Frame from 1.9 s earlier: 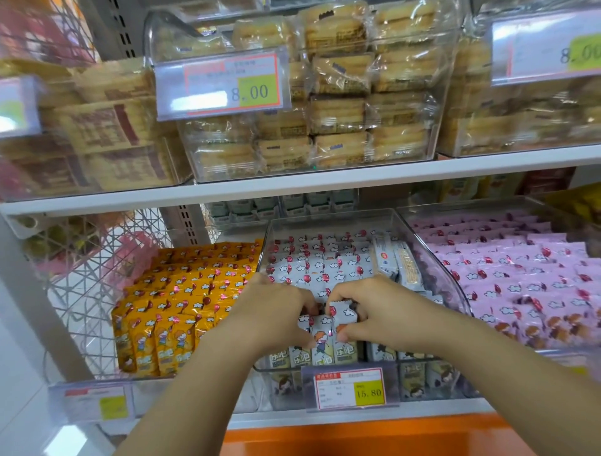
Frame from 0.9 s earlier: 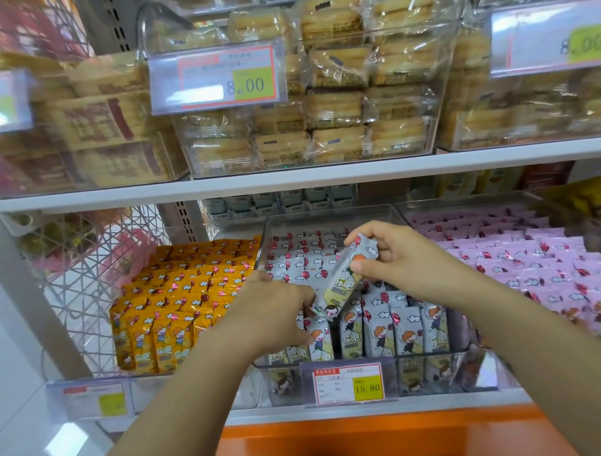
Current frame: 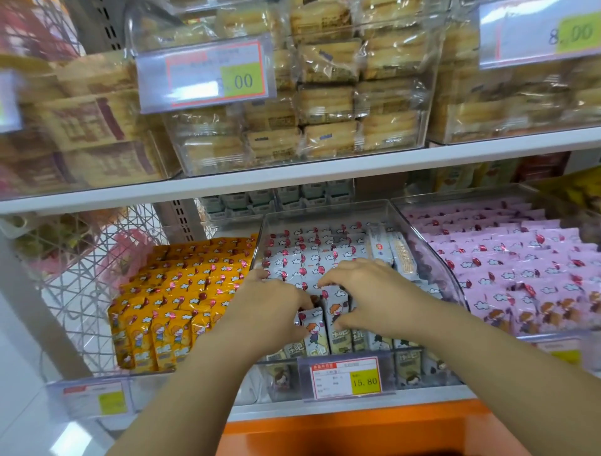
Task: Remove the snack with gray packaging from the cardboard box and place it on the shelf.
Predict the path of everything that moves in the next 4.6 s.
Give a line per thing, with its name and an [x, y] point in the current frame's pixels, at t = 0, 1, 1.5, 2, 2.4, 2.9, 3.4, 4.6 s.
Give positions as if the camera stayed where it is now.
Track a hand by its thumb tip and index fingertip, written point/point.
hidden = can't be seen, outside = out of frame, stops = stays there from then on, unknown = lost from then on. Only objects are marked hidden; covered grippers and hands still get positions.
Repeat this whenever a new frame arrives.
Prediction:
gray snack packet: [337, 320] [358, 316] [358, 316] hidden hidden hidden hidden hidden
gray snack packet: [404, 256] [377, 241] [354, 238] [356, 314] [355, 328] [355, 328] [355, 328] hidden
gray snack packet: [379, 244] [379, 244] [379, 244] [379, 244] [401, 252] [387, 247] [353, 239] [331, 325]
left hand: [315, 317]/[316, 293] [331, 290]/[331, 272] [338, 269]/[337, 226] [350, 298]/[345, 261] [348, 317]/[358, 285] [349, 303]/[354, 281] [334, 264]/[329, 218] [316, 319]/[317, 287]
right hand: [326, 322]/[311, 276] [365, 267]/[360, 250] [354, 238]/[358, 231] [346, 312]/[337, 292] [391, 271]/[388, 246] [392, 269]/[366, 242] [381, 210]/[370, 212] [326, 328]/[323, 304]

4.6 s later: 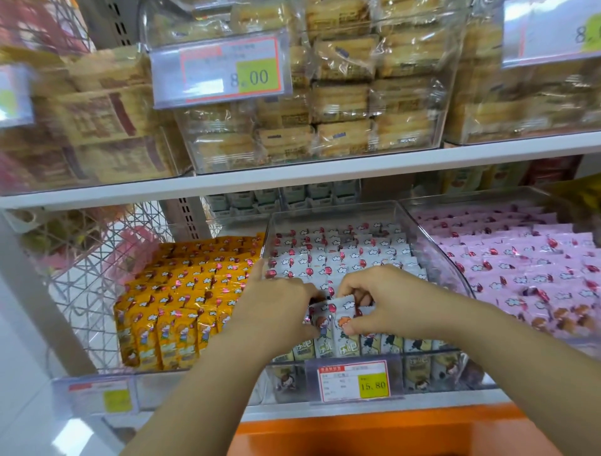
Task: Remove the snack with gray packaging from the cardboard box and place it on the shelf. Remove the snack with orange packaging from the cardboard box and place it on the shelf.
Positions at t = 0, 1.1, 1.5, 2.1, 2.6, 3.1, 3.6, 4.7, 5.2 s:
gray snack packet: [345, 327] [335, 338] hidden hidden hidden hidden hidden hidden hidden
left hand: [324, 320]/[324, 288] [328, 318]/[330, 274] [361, 380]/[373, 358] outside outside outside outside outside outside
right hand: [334, 330]/[331, 305] [340, 334]/[329, 301] [395, 433]/[387, 429] outside outside outside outside outside outside

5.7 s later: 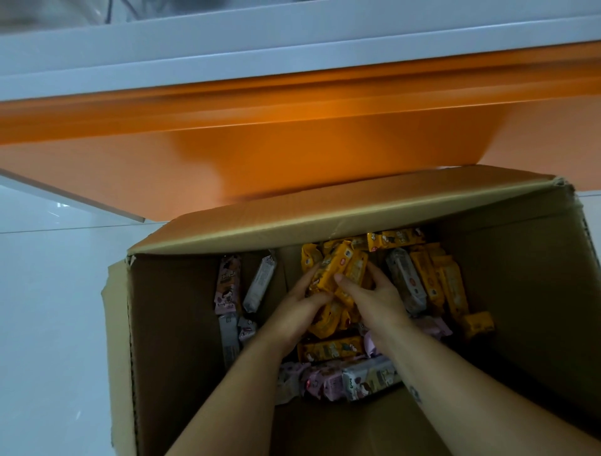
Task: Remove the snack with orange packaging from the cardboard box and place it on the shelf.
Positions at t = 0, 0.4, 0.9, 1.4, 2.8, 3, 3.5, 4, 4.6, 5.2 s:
bunch of orange snack packets: [336, 282] [336, 281] [345, 295] hidden hidden hidden hidden hidden hidden hidden
left hand: [337, 288]/[328, 259] [332, 276]/[338, 255] [343, 294]/[346, 265] unknown
right hand: [335, 271]/[350, 253] [335, 274]/[342, 250] [347, 293]/[346, 255] unknown

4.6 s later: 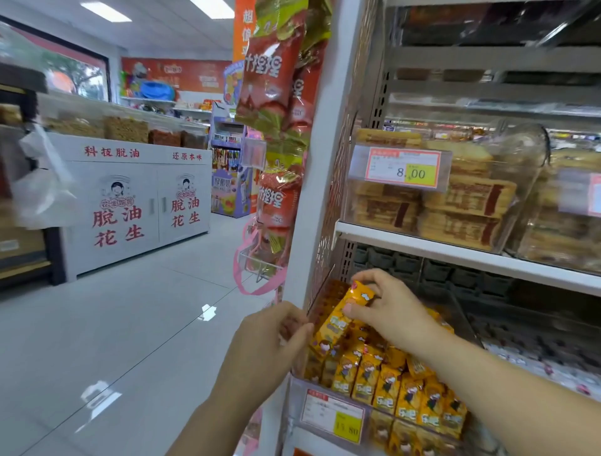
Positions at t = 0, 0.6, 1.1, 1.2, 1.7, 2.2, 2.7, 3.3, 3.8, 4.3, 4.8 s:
orange snack packet: [343, 317] [329, 362] [329, 362] [329, 362] hidden hidden hidden hidden hidden hidden hidden
orange snack packet: hidden hidden [381, 312] [373, 310] [358, 328] [442, 373] [417, 377] [382, 374] [375, 367] [370, 379] [370, 379]
orange snack packet: hidden hidden hidden hidden hidden [422, 308] [422, 308] [422, 308] [422, 308] [422, 308] [418, 320]
left hand: [310, 326]/[312, 329] [305, 346]/[308, 354] [335, 320]/[341, 291] [346, 312]/[345, 282] [346, 317]/[352, 289] [370, 357]/[379, 330] [371, 365]/[381, 340] [355, 373]/[366, 355] [343, 364]/[357, 340] [326, 355]/[356, 329] [368, 333]/[375, 295]
right hand: [339, 310]/[346, 280] [349, 340]/[358, 299] [391, 330]/[388, 300] [381, 331]/[380, 298] [352, 333]/[363, 284] [441, 383]/[416, 326] [412, 368]/[402, 324] [376, 380]/[369, 340] [374, 360]/[365, 323] [379, 337]/[374, 306] [420, 339]/[420, 316]

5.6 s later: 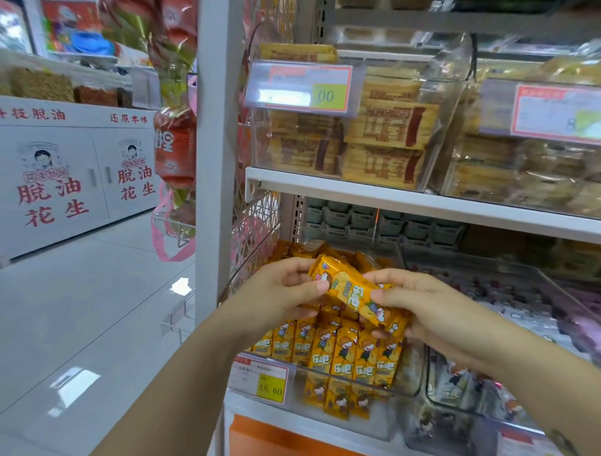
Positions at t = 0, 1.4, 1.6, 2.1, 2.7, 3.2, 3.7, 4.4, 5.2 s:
orange snack packet: [355, 291] [337, 260] [327, 295] [373, 325] [370, 359] [370, 359] [370, 359] hidden hidden
orange snack packet: hidden hidden hidden [367, 265] [367, 265] [348, 268] [345, 342] [344, 377] [341, 354]
left hand: [327, 281]/[334, 269] [306, 262]/[304, 247] [329, 275]/[327, 263] [362, 328]/[362, 315] [334, 331]/[345, 327] [305, 256]/[310, 262] [340, 348]/[335, 333] [324, 357]/[335, 365] [292, 299]/[305, 294]
right hand: [363, 294]/[349, 284] [353, 265]/[339, 239] [361, 291]/[339, 274] [362, 314]/[364, 281] [355, 300]/[355, 271] [357, 283]/[358, 254] [348, 319]/[339, 282] [337, 371]/[327, 346] [292, 270]/[291, 243]

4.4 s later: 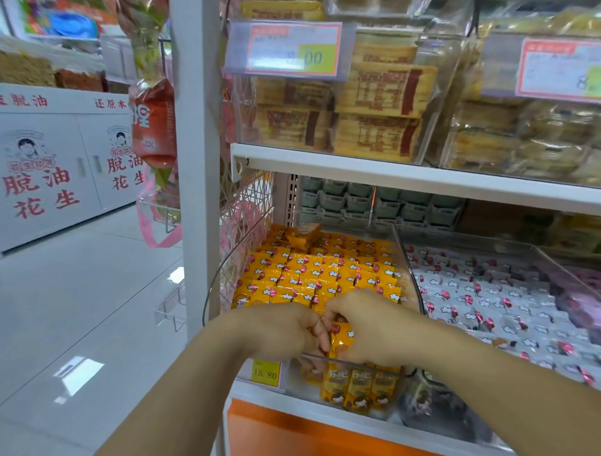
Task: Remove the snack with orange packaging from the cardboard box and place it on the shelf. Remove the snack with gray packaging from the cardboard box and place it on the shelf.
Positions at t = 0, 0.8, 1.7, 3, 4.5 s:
orange snack packet: [339, 359] [336, 336] [336, 336] hidden hidden
orange snack packet: [303, 238] [297, 242] [310, 320] hidden hidden
left hand: [319, 340]/[330, 347] [285, 282]/[299, 277] [320, 303]/[327, 288] outside outside
right hand: [332, 354]/[322, 329] [286, 254]/[285, 226] [336, 342]/[326, 316] outside outside

